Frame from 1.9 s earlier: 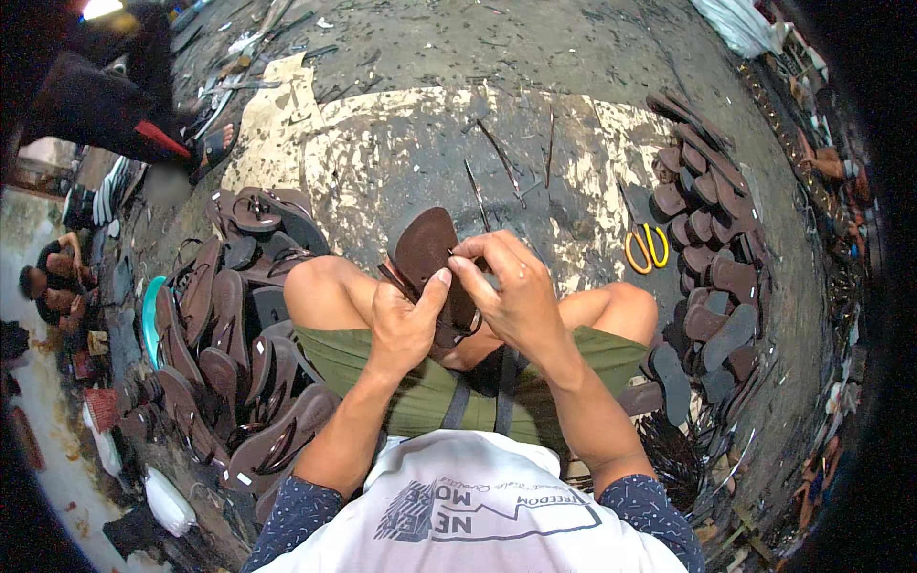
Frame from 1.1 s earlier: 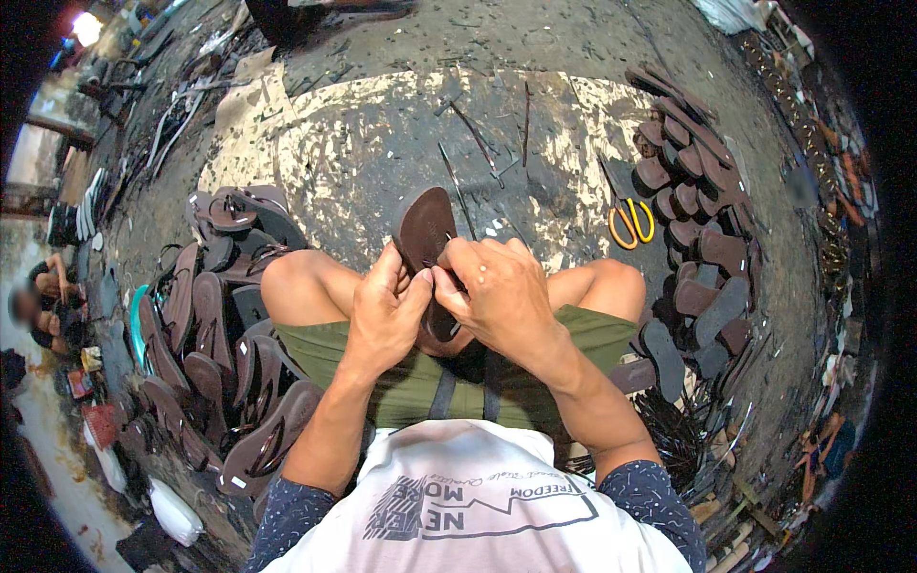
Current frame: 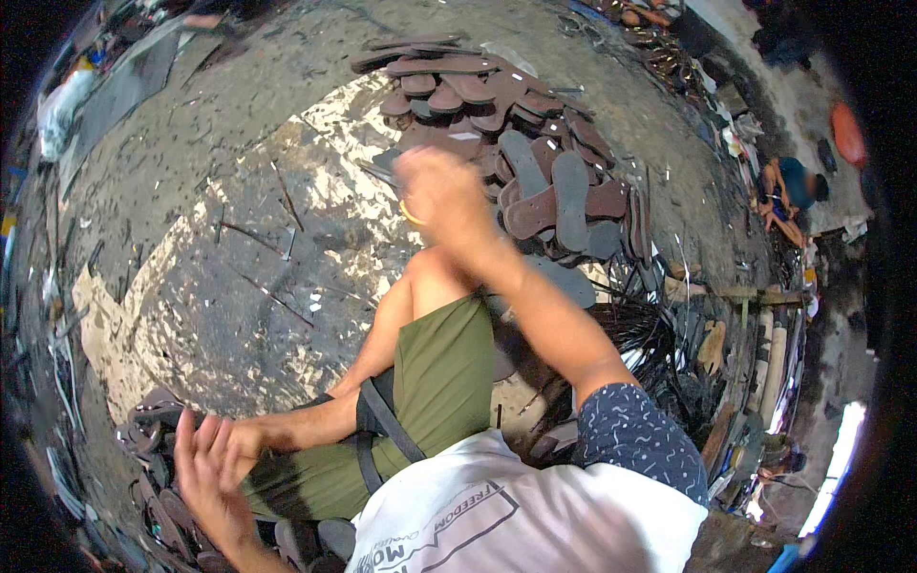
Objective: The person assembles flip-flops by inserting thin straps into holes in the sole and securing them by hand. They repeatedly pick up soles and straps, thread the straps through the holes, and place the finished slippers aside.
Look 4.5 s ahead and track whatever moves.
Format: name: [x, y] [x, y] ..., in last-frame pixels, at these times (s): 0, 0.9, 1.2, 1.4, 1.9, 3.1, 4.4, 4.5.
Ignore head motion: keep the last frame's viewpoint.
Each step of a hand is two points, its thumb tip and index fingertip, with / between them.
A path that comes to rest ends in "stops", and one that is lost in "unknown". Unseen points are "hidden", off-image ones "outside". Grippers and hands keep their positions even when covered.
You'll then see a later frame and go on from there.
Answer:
brown flip-flop sole with white sticker: [437, 143] [248, 464] [248, 464] [248, 464] [248, 464] [263, 488] [235, 407] [238, 403]
long thin brown strap: [275, 297] [224, 394] [244, 401] [233, 398] [243, 368] hidden hidden hidden
short thin dark strap: [254, 236] [254, 236] [242, 222] [197, 256] [210, 409] hidden hidden hidden
left hand: [188, 454]/[177, 418] [181, 400]/[176, 387] [186, 415]/[184, 402] [190, 395]/[187, 379] [210, 414]/[195, 391] [245, 477]/[230, 461] [258, 411]/[216, 383] [257, 409]/[216, 379]
right hand: [416, 204]/[405, 180] [216, 328]/[223, 324] [241, 220]/[243, 214] [216, 260]/[213, 255] [229, 388]/[202, 392] [316, 561]/[295, 556] [256, 396]/[259, 383] [255, 392]/[257, 379]

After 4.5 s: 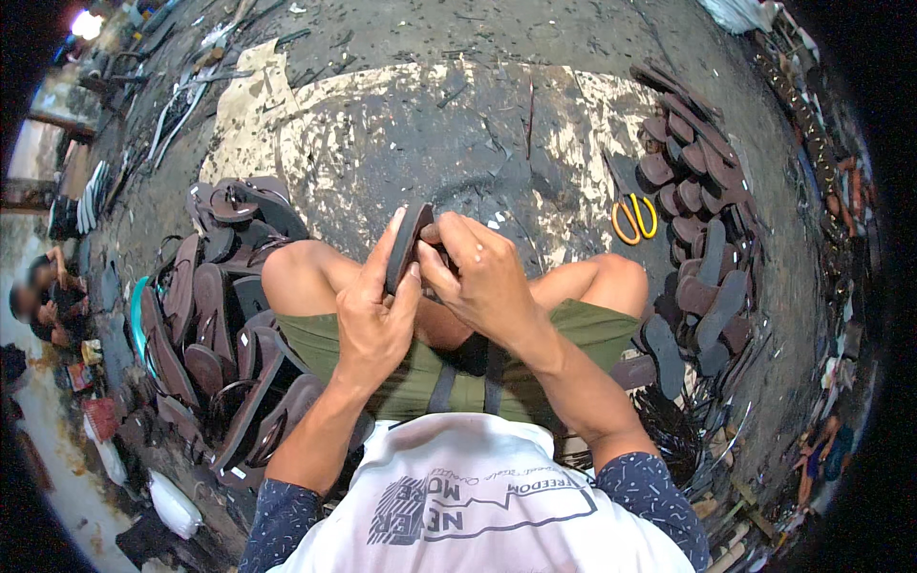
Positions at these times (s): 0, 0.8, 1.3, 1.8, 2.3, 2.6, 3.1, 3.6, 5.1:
brown flip-flop sole with white sticker: [408, 251] [392, 243] [485, 212] [470, 216] [359, 214] [394, 234] [404, 243] [420, 241] [299, 363]
long thin brown strap: hidden [450, 212] [519, 219] [453, 307] [410, 251] [440, 288] [441, 318] [451, 313] hidden
left hand: [412, 270]/[396, 214] [362, 238]/[353, 219] [444, 267]/[456, 233] [341, 248]/[360, 207] [317, 189]/[324, 170] [367, 224]/[367, 201] [411, 253]/[413, 234] [432, 257]/[400, 206] [366, 426]/[331, 398]
right hand: [427, 253]/[438, 244] [425, 313]/[422, 302] [469, 240]/[456, 229] [485, 223]/[463, 212] [494, 272]/[514, 248] [502, 188]/[514, 182] [445, 226]/[452, 213] [443, 239]/[449, 229] [413, 216]/[405, 197]

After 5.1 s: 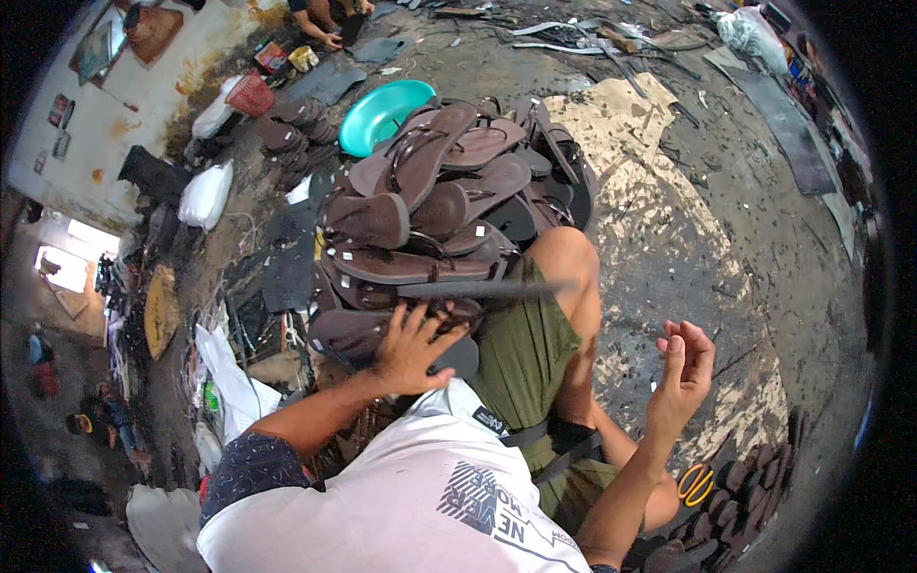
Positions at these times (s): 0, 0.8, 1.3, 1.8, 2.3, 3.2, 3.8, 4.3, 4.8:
bundle of thin brown straps: hidden hidden hidden [440, 568] outside [729, 392] [664, 351] [665, 289] [666, 327]
white plastic wrapper: hidden hidden hidden [454, 561] [454, 561] [646, 452] [613, 407] [691, 485] hidden
left hand: [445, 375]/[455, 331] [436, 284]/[455, 223] [518, 217]/[513, 178] [558, 436]/[589, 434] [645, 381]/[662, 369] [742, 382]/[736, 395] [701, 347]/[693, 360] [687, 285]/[677, 295] [683, 329]/[683, 334]
right hand: [679, 342]/[685, 327] [716, 435]/[717, 428] [673, 519]/[676, 514] outside outside [758, 382]/[750, 377] [710, 336]/[678, 342] [690, 530]/[698, 523] [703, 470]/[709, 466]

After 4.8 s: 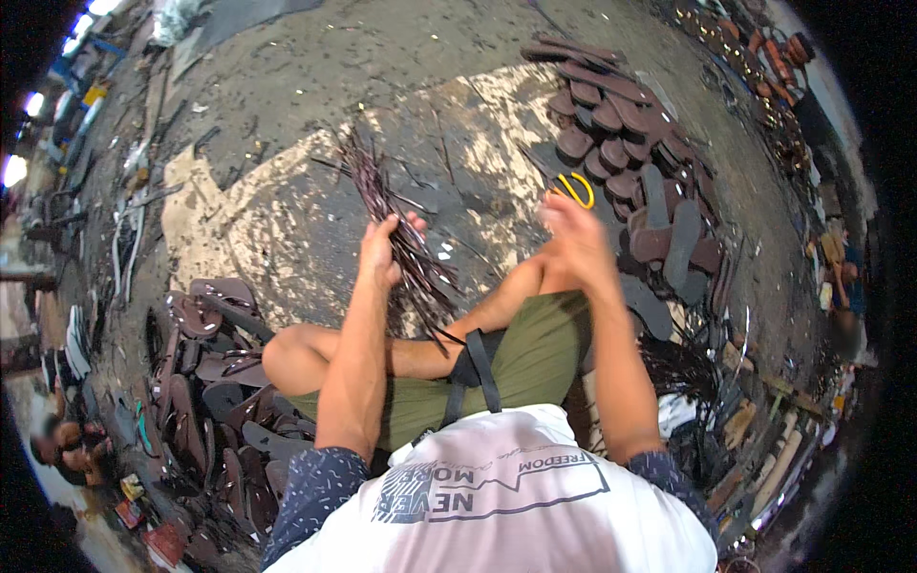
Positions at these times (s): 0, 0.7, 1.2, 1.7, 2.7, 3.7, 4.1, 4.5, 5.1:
bundle of thin brown straps: [391, 229] [475, 188] [310, 175] [374, 238] [391, 252] [303, 238] [305, 263] [353, 276] [364, 246]
bundle of thin brown straps: hidden [346, 249] [352, 218] stops
yellow-handled scissors: [565, 186] [565, 186] [565, 186] [565, 186] [565, 186] [565, 186] [565, 186] [565, 186] [533, 176]
left hand: [393, 216]/[399, 215] [346, 253]/[343, 260] [268, 95]/[302, 72] [395, 220]/[381, 182] [405, 255]/[434, 237] [163, 238]/[196, 240] [183, 239]/[208, 227] [283, 250]/[292, 224] [317, 209]/[371, 209]
right hand: [547, 216]/[548, 201] [445, 122]/[422, 134] [351, 255]/[356, 249] [378, 269]/[371, 241] [400, 157]/[369, 145] [433, 233]/[425, 227] [423, 224]/[414, 203] [364, 300]/[370, 317] [529, 195]/[531, 197]

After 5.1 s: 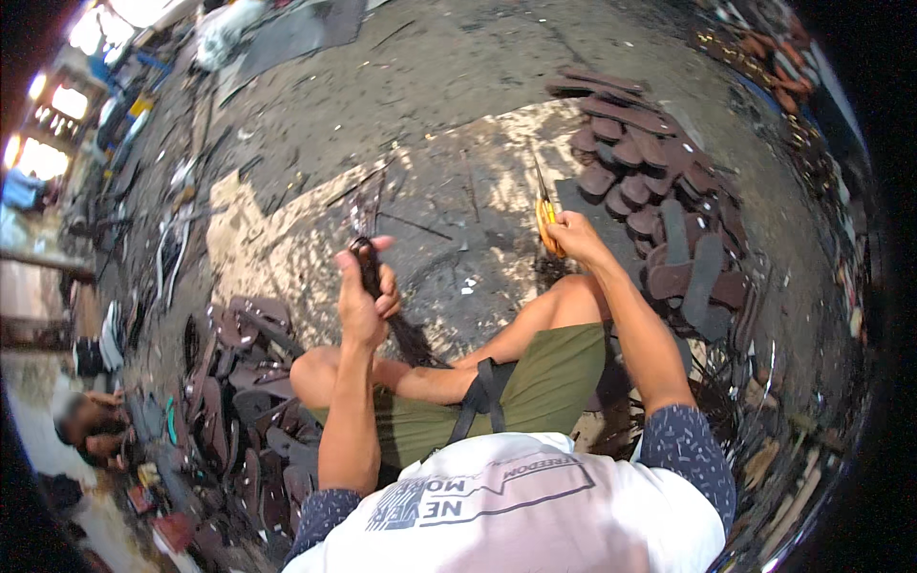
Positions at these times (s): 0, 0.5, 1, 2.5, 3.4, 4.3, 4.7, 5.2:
bundle of thin brown straps: [375, 286] [387, 286] [423, 304] [435, 312] stops
bundle of thin brown straps: [368, 212] [368, 212] [368, 212] [303, 219] [357, 274] [361, 276] [357, 293] [365, 267]
yellow-handled scissors: [546, 212] [446, 342] [461, 328] [590, 258] stops
left hand: [336, 251]/[386, 251] [355, 259]/[398, 268] [414, 281]/[423, 300] [305, 206]/[305, 166] [380, 260]/[350, 212] [375, 253]/[403, 243] [384, 267]/[415, 256] [364, 263]/[377, 220]
right hand: [545, 230]/[547, 232] [449, 329]/[426, 349] [466, 311]/[462, 357] [357, 313]/[353, 295] [369, 310]/[371, 277] [383, 220]/[370, 193] [369, 234]/[357, 220] [400, 167]/[393, 165]

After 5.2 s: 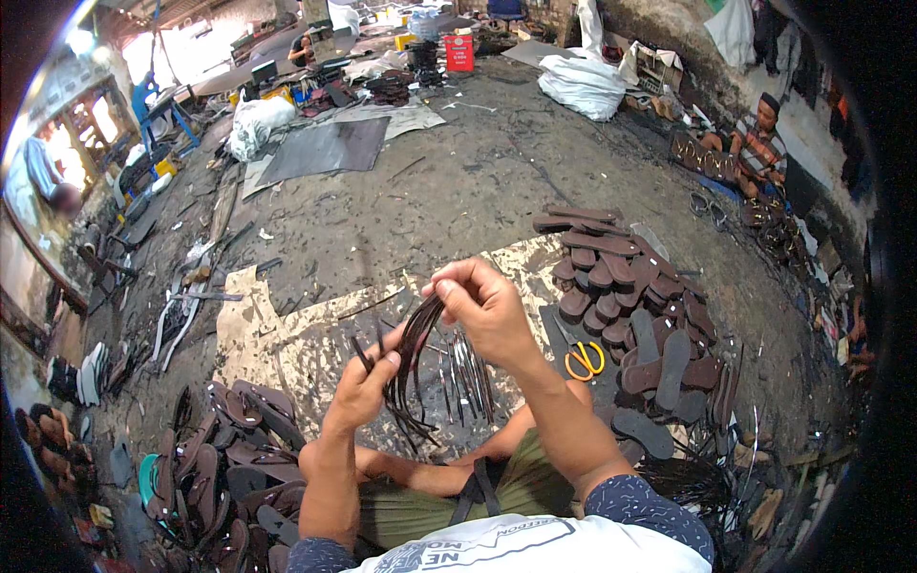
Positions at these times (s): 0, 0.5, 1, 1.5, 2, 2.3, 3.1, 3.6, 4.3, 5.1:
bundle of thin brown straps: [410, 351] [426, 362] [425, 367] [431, 343] [396, 370] [403, 380] [393, 381] [399, 320] [355, 365] [364, 373]
left hand: [398, 354]/[409, 325] [419, 390]/[439, 363] [418, 396]/[446, 371] [332, 311]/[348, 292] [347, 312]/[350, 268] [357, 319]/[368, 281] [407, 361]/[413, 381] [388, 368]/[388, 370] [251, 327]/[274, 343] [281, 328]/[319, 336]
right hand: [443, 283]/[436, 281] [439, 284]/[422, 268] [441, 303]/[414, 295] [444, 281]/[441, 273] [373, 334]/[362, 314] [396, 320]/[390, 310] [396, 340]/[372, 320] [456, 249]/[449, 243] [454, 361]/[447, 356] [382, 402]/[384, 369]

